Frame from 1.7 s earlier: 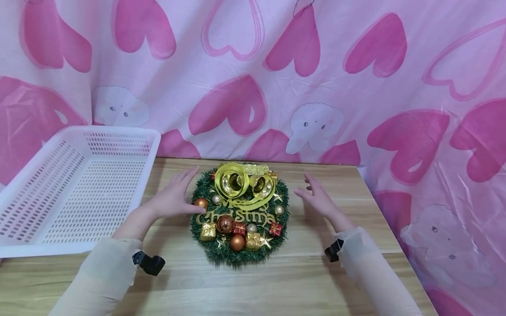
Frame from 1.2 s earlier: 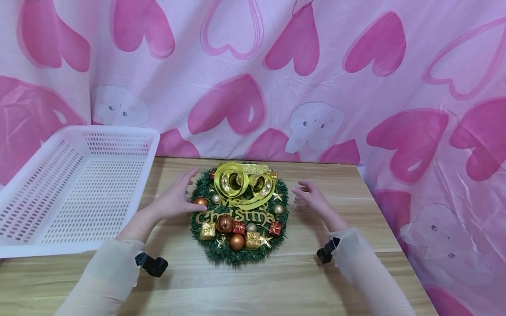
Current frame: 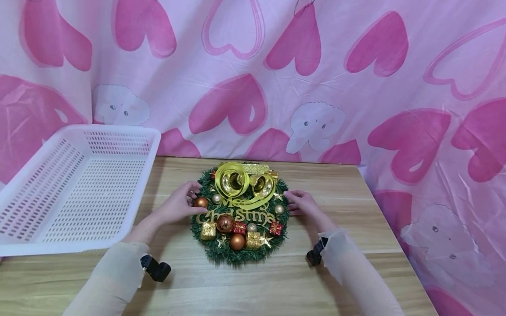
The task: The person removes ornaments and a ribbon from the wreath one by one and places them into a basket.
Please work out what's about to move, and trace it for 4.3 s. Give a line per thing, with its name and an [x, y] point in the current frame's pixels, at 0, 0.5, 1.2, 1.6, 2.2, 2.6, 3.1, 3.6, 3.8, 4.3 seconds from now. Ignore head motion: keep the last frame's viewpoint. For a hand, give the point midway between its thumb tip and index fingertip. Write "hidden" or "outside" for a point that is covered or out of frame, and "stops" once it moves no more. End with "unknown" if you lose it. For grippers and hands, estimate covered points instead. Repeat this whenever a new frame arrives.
matte orange ball ornament: [202, 204] [201, 203] [201, 203] [201, 201] [203, 196] [205, 192] [200, 184] [191, 174] [185, 170] [168, 160]
left hand: [204, 200] [203, 204] [203, 205] [204, 203] [205, 198] [207, 194] [202, 184] [193, 174] [188, 170] [170, 159]

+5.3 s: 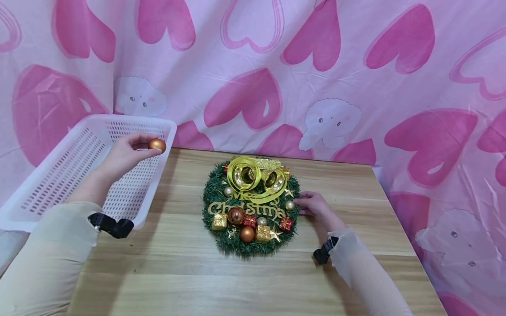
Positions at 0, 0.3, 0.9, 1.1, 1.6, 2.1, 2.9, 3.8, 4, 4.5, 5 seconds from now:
matte orange ball ornament: [157, 146] [150, 146] [145, 153] [142, 155] [140, 166] [134, 174] stops
left hand: [157, 145] [149, 146] [142, 153] [141, 155] [141, 167] [137, 164] [185, 146] [222, 168] [223, 171] [229, 184] [231, 190]

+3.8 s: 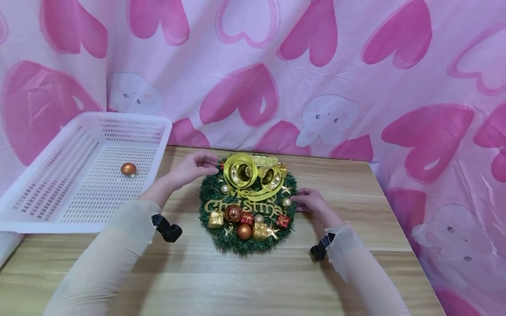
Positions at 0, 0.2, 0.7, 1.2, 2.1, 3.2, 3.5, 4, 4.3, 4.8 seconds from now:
small pale gold ball ornament: [225, 189] [225, 189] [225, 189] [225, 188] [225, 185] [215, 169] [209, 163] [193, 153] [181, 150] [148, 145]
left hand: [218, 166] [220, 169] [226, 182] [227, 188] [227, 188] [217, 170] [211, 164] [196, 155] [183, 150] [150, 145]

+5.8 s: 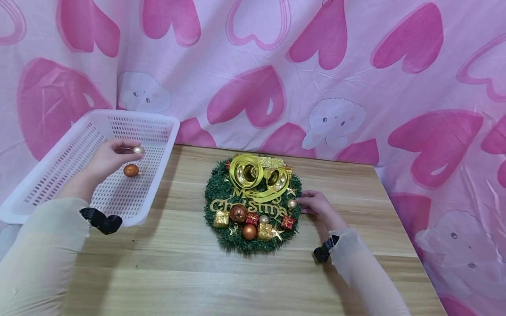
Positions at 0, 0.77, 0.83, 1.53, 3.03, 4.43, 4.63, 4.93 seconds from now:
small pale gold ball ornament: [138, 150] [137, 158] [137, 159] [155, 161] stops
left hand: [140, 150] [140, 157] [140, 157] [141, 148] [202, 157] [238, 201] [239, 204] [242, 209]

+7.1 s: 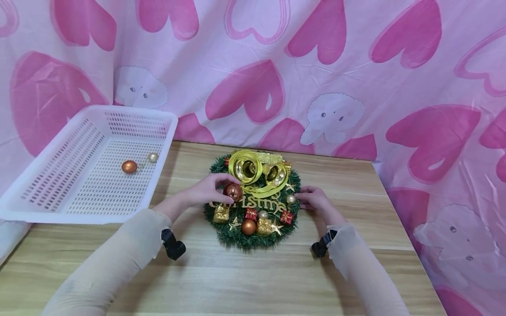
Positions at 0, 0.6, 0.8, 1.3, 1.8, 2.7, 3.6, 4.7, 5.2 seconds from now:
shiny copper ball ornament: [233, 192] [228, 186] [225, 182] [215, 169] [203, 160] [177, 144] [149, 141] [134, 143] [132, 148]
left hand: [237, 194] [232, 187] [229, 183] [219, 169] [208, 158] [182, 142] [153, 136] [136, 141] [134, 145]

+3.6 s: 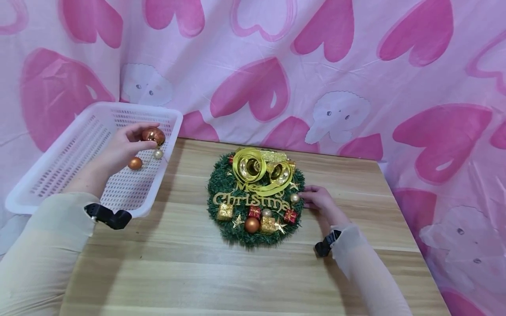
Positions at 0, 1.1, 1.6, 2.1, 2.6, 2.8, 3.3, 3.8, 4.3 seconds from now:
shiny copper ball ornament: [153, 137] [141, 137] [138, 142] [141, 154] [140, 168] [147, 176] stops
left hand: [158, 133] [142, 138] [140, 142] [143, 157] [144, 171] [143, 171] [148, 152] [181, 153] [205, 165]

